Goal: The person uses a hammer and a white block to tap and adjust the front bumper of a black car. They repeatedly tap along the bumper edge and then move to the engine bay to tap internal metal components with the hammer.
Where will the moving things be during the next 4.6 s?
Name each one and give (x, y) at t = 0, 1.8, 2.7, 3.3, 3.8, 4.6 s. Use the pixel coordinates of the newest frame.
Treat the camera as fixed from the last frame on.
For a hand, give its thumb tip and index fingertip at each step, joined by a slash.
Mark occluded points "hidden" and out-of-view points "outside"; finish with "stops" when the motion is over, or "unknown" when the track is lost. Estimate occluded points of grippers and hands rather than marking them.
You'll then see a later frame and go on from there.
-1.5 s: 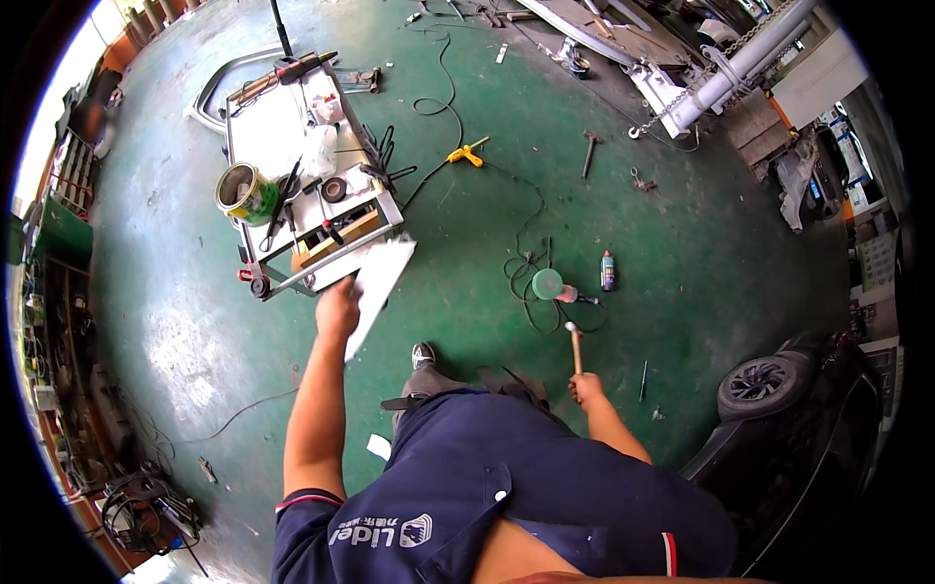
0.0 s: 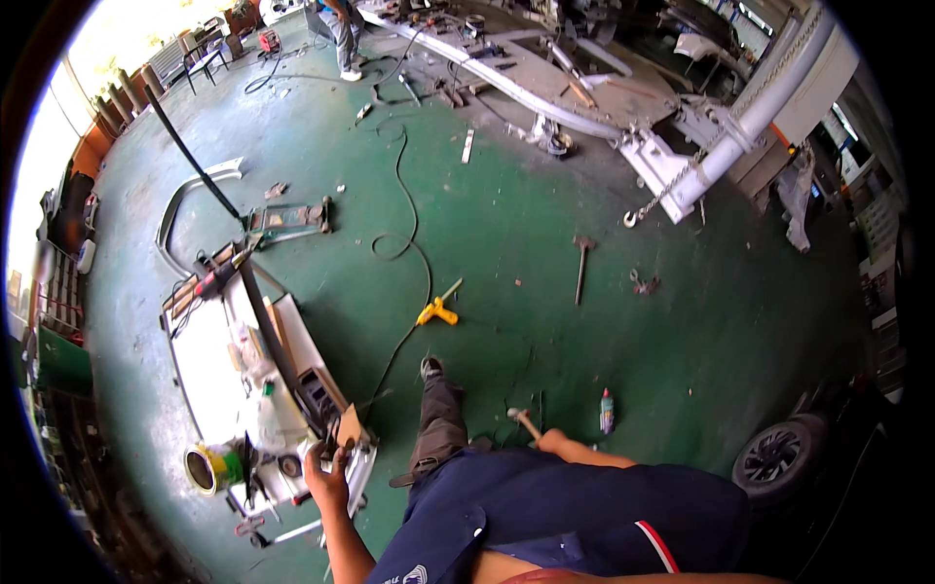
wooden-handled mallet with red and white head: (529, 426) hidden (410, 60) (401, 82) (398, 54) (407, 45)
left hand: (341, 451)/(325, 446) (337, 179)/(332, 183) (314, 110)/(310, 114) (320, 68)/(321, 71) (328, 53)/(328, 58) (338, 50)/(339, 55)
right hand: (534, 443)/(542, 442) (451, 148)/(456, 152) (410, 64)/(410, 65) (390, 83)/(391, 87) (391, 56)/(390, 56) (402, 44)/(403, 47)

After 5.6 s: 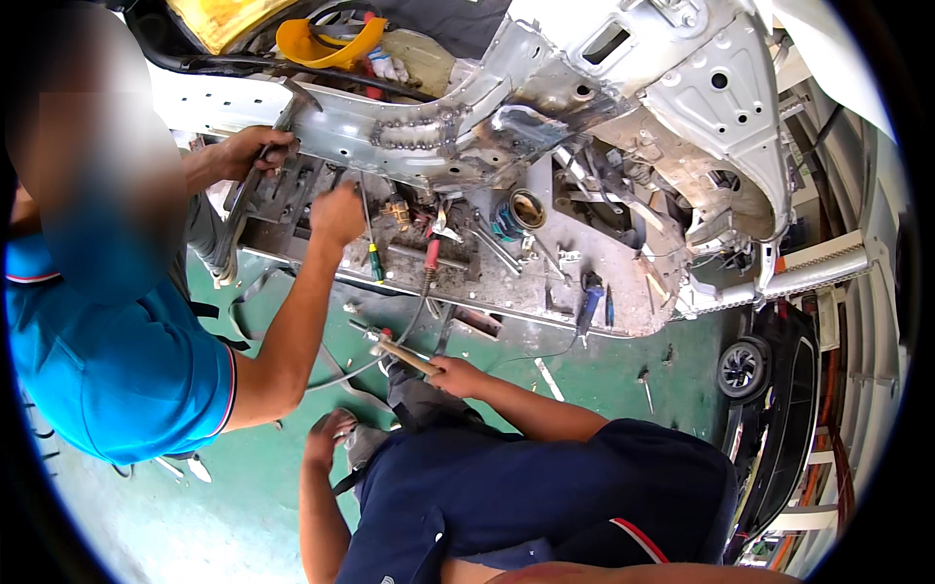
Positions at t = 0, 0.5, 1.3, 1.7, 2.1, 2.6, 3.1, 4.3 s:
wooden-handled mallet with red and white head: (409, 358) (348, 380) (312, 425) (322, 419) (348, 355) (397, 161) (404, 152) (415, 162)
left hand: (334, 415)/(346, 419) (370, 370)/(385, 371) (325, 432)/(324, 441) (334, 432)/(334, 435) (351, 372)/(349, 374) (387, 206)/(396, 223) (404, 192)/(407, 207) (412, 205)/(410, 219)
right hand: (430, 382)/(426, 370) (452, 355)/(442, 342) (789, 88)/(780, 72) (796, 89)/(787, 85) stops

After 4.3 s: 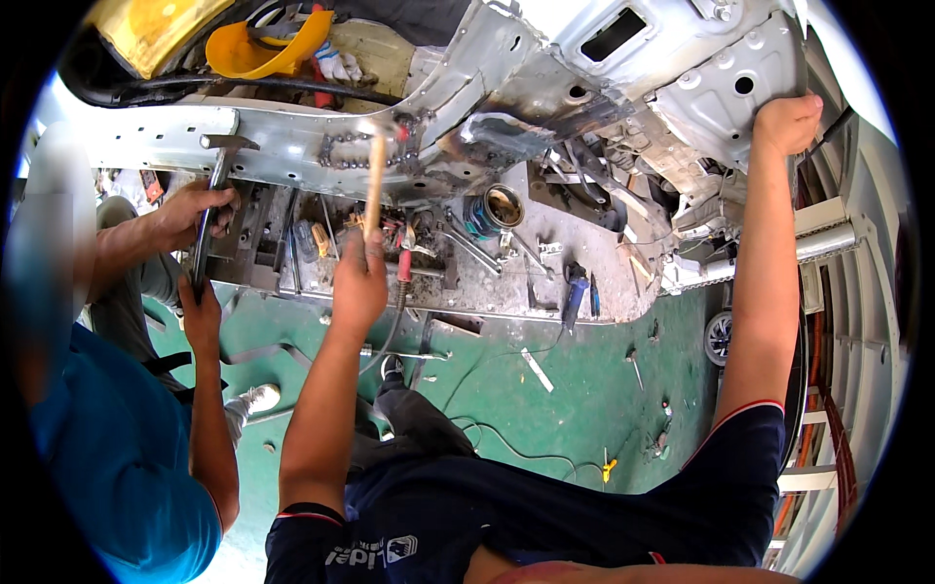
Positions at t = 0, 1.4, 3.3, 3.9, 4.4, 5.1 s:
wooden-handled mallet with red and white head: (375, 182) (295, 462) (328, 474) (310, 416) (318, 457) (318, 450)
left hand: (376, 235)/(376, 249) (305, 475)/(306, 482) (344, 477)/(345, 484) (331, 434)/(329, 436) (329, 463)/(336, 471) (324, 452)/(326, 458)
right hand: (816, 100)/(800, 88) (815, 98)/(800, 87) (793, 89)/(789, 83) (804, 100)/(793, 88) stops

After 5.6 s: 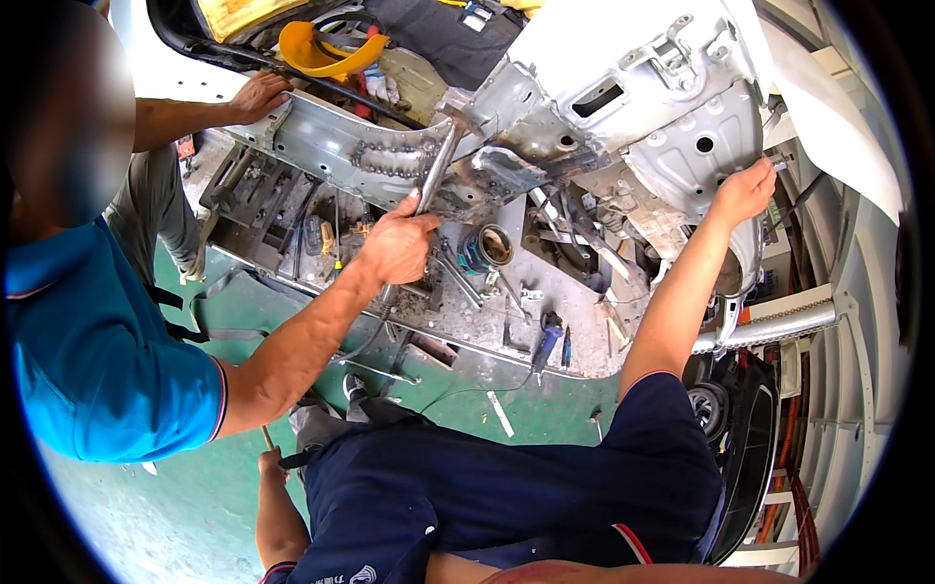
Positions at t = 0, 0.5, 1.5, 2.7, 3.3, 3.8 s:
wooden-handled mallet with red and white head: (267, 439) (269, 434) (282, 445) (234, 423) (243, 447) (249, 460)
left hand: (275, 445)/(280, 456) (278, 444)/(281, 452) (290, 454)/(297, 464) (239, 440)/(240, 447) (248, 462)/(249, 467) (252, 478)/(255, 481)
right hand: (766, 162)/(760, 155) (763, 160)/(758, 151) (748, 157)/(754, 145) (436, 489)/(431, 491) (421, 495)/(419, 497) (410, 520)/(408, 520)

